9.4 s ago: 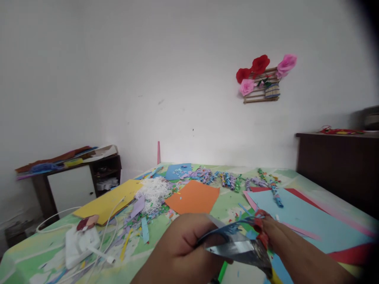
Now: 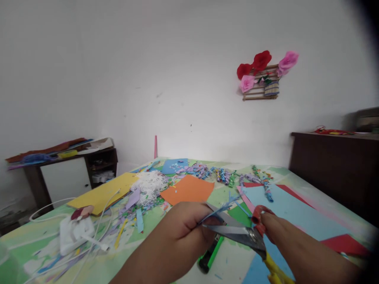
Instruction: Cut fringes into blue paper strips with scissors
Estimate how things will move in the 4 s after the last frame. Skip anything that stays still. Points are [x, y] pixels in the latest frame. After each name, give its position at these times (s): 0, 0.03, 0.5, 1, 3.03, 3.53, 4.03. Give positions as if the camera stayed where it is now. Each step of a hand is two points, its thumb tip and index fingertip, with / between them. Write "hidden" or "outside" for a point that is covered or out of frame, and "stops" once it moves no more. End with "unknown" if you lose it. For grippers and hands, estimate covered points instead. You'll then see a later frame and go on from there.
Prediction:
scissors with red and yellow handles: [253, 239] [253, 239] [249, 244] [250, 249] hidden [252, 241] [249, 247]
fringed blue paper strip: [219, 211] [220, 211] [229, 214] [231, 230] hidden hidden [233, 220]
left hand: [222, 220]/[211, 246] [222, 221]/[211, 248] [216, 228]/[217, 252] [217, 241]/[230, 264] unknown
right hand: [272, 269]/[254, 219] [270, 272]/[252, 221] [264, 269]/[241, 227] [269, 272]/[241, 228] unknown

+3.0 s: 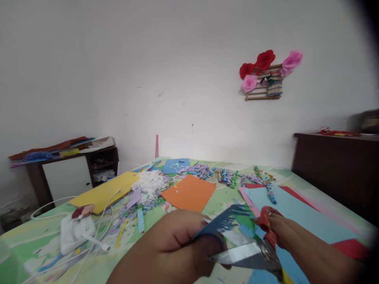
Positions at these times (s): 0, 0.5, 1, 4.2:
scissors with red and yellow handles: hidden [259, 246] [256, 253] [261, 255]

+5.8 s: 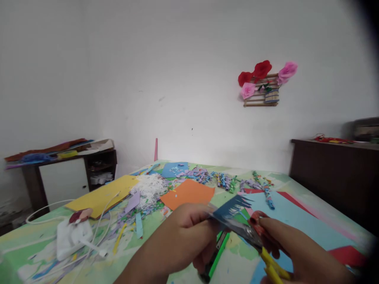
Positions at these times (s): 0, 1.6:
fringed blue paper strip: [228, 209] [234, 228]
left hand: [217, 226]/[226, 240] [227, 235]/[232, 263]

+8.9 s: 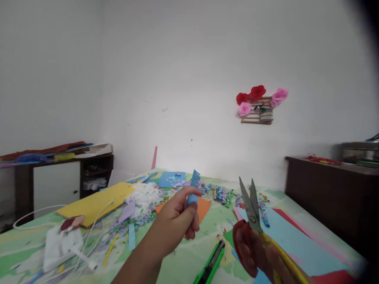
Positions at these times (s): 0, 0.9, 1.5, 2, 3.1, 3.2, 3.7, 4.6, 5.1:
scissors with red and yellow handles: [255, 222] [260, 232] [251, 243] [251, 251] [247, 254] [247, 254] [246, 256] [245, 247] [245, 246]
fringed blue paper strip: [194, 189] [224, 222] [214, 224] [212, 231] [211, 227] [210, 226] [210, 231] [206, 230] [206, 232]
left hand: [197, 203]/[198, 194] [229, 225]/[232, 234] [223, 230]/[229, 237] [223, 238]/[226, 248] [220, 237]/[228, 250] [220, 238]/[227, 250] [221, 243]/[227, 254] [214, 234]/[220, 245] [214, 228]/[220, 240]
right hand: [253, 244]/[237, 241] [246, 245]/[249, 226] [253, 264]/[251, 229] [257, 282]/[246, 239] outside/[245, 261] outside/[246, 261] outside/[243, 252] [251, 278]/[248, 246] [246, 273]/[247, 247]

